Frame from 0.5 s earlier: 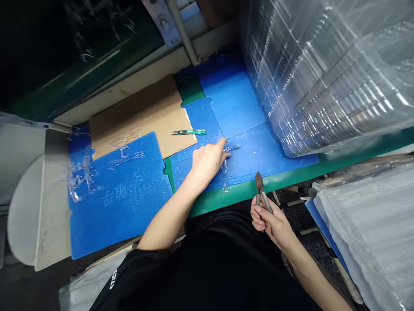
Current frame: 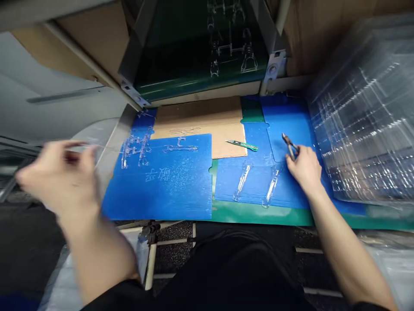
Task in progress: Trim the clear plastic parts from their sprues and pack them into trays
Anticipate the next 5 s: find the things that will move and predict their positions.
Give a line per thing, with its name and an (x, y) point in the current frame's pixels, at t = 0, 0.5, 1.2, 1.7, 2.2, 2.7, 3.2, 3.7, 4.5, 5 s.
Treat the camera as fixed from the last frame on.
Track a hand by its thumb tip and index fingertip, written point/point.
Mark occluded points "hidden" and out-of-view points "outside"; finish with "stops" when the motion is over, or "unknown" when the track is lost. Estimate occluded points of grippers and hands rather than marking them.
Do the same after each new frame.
grey-handled cutting pliers: (290, 147) (289, 136) stops
green utility knife: (243, 145) (243, 145) (234, 141) (234, 140) (253, 170) (268, 182) (267, 183) (255, 197) (262, 185) (252, 202)
clear plastic part: (272, 186) (269, 185) (197, 170) (182, 172) (211, 169) (223, 183) (222, 184) (218, 186) (228, 198) (238, 197)
right hand: (282, 153)/(288, 148) (270, 173)/(279, 184) (230, 144)/(232, 143) (231, 143)/(233, 140) (247, 163)/(247, 165) (265, 186)/(256, 178) (267, 183)/(262, 183) (258, 200)/(250, 186) (261, 189)/(254, 175) (261, 204)/(253, 182)

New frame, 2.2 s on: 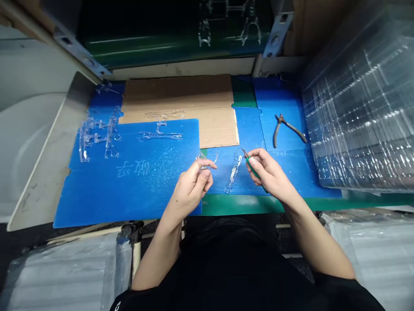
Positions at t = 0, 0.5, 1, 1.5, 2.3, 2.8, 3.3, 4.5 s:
green utility knife: (251, 164) (268, 178) (266, 179) (255, 195) (261, 181) (252, 202) (253, 210) (274, 195)
clear plastic part: (206, 164) (223, 182) (221, 183) (216, 185) (229, 198) (240, 197) (241, 203) (250, 196)
left hand: (209, 170)/(215, 165) (235, 187)/(241, 180) (237, 188)/(241, 184) (241, 194)/(237, 188) (247, 209)/(245, 201) (244, 199)/(248, 205) (249, 205)/(246, 211) (255, 189)/(262, 178)
right hand: (248, 158)/(247, 160) (270, 184)/(260, 175) (271, 181)/(265, 180) (263, 201)/(255, 185) (265, 187)/(257, 171) (268, 206)/(261, 183) (270, 213)/(264, 190) (274, 196)/(276, 178)

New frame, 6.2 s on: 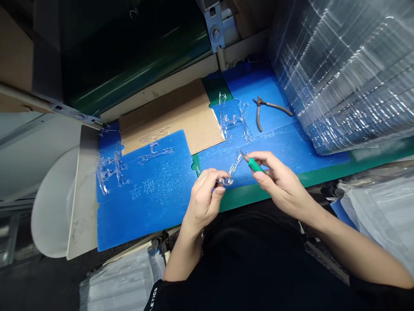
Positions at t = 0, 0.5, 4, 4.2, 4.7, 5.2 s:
green utility knife: (254, 164) (249, 190) outside (302, 192) (259, 199) (264, 191)
clear plastic part: (235, 162) (235, 162) (247, 175) (241, 189) (223, 187) (227, 185)
clear plastic part: (221, 181) (209, 184) hidden hidden hidden hidden
left hand: (225, 187)/(231, 181) (227, 195)/(225, 189) (241, 177)/(245, 177) (243, 195)/(247, 186) (237, 194)/(237, 189) (240, 192)/(240, 188)
right hand: (249, 175)/(244, 163) (255, 194)/(242, 179) (388, 197)/(372, 189) (304, 197)/(293, 188) (263, 203)/(253, 188) (266, 195)/(257, 183)

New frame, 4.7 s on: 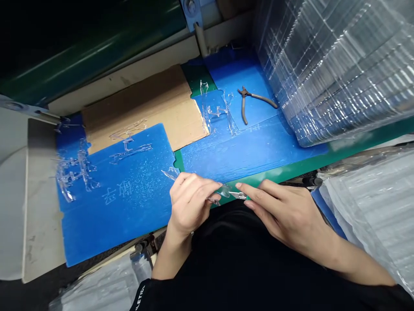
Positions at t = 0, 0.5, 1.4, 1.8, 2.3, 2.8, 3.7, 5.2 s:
green utility knife: (244, 196) (249, 188) (261, 174) (240, 187) (237, 194) (238, 191) (255, 179) (249, 190)
clear plastic part: (204, 187) (207, 186) (219, 189) (221, 191) (222, 196) (222, 194) (197, 174) (206, 181)
left hand: (220, 194)/(221, 188) (224, 190)/(224, 186) (228, 195)/(233, 191) (212, 189)/(226, 199) (215, 195)/(229, 204) (214, 193)/(227, 202) (165, 165)/(173, 160) (226, 191)/(218, 185)
right hand: (248, 201)/(238, 186) (251, 192)/(242, 179) (242, 175)/(240, 170) (242, 191)/(231, 182) (242, 198)/(231, 190) (242, 197)/(233, 192) (232, 182)/(234, 180) (251, 191)/(247, 187)

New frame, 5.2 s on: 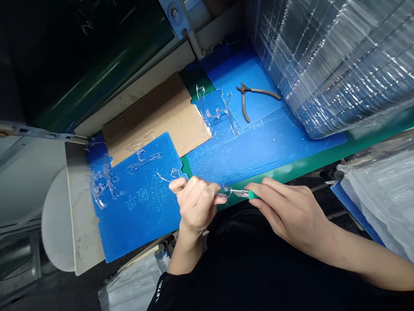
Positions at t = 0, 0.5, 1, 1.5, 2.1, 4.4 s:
green utility knife: (249, 194) (264, 179) (289, 171) (307, 176) (249, 186) (202, 164)
clear plastic part: (206, 188) (220, 200) (241, 184) (237, 193) (196, 182) hidden
left hand: (225, 198)/(219, 191) (233, 209)/(232, 204) (235, 203)/(234, 177) (208, 216)/(212, 204) (163, 194)/(145, 179) (123, 242)/(109, 227)
right hand: (251, 196)/(248, 192) (264, 185)/(258, 183) (253, 176)/(258, 180) (264, 181)/(270, 188) (219, 190)/(222, 191) (222, 136)/(220, 127)

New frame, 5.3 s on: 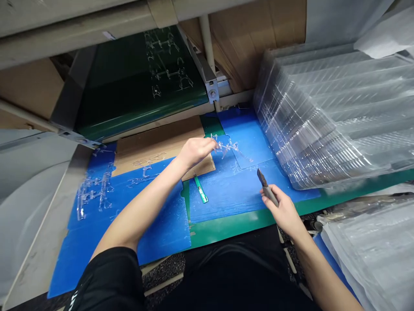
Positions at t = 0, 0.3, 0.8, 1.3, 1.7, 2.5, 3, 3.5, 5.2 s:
grey-handled cutting pliers: (267, 187) (248, 204) (242, 213) (241, 212) (243, 214) (258, 217) (269, 224) (252, 209) (271, 207)
clear plastic part: (216, 144) (219, 173) (225, 190) (226, 192) (227, 193) (225, 184) (221, 169) stops
clear plastic part: (242, 153) (249, 159) (259, 177) (263, 181) (267, 184) (270, 187) (272, 185) (241, 188) hidden
clear zigzag plastic sprue: (228, 148) (235, 169) (242, 185) (245, 189) (247, 191) (256, 188) (253, 190) (256, 186) (282, 193)
left hand: (219, 148)/(215, 152) (223, 167)/(216, 173) (224, 184)/(220, 191) (228, 185)/(222, 192) (231, 187)/(224, 194) (236, 171)/(223, 175) (257, 182)/(259, 180) (247, 192)/(238, 197) unknown
right hand: (262, 194)/(260, 194) (244, 214)/(246, 217) (238, 225)/(244, 229) (237, 223)/(238, 226) (240, 226)/(241, 232) (253, 226)/(257, 233) (265, 234)/(265, 240) (249, 220)/(252, 224) (267, 217)/(264, 219)

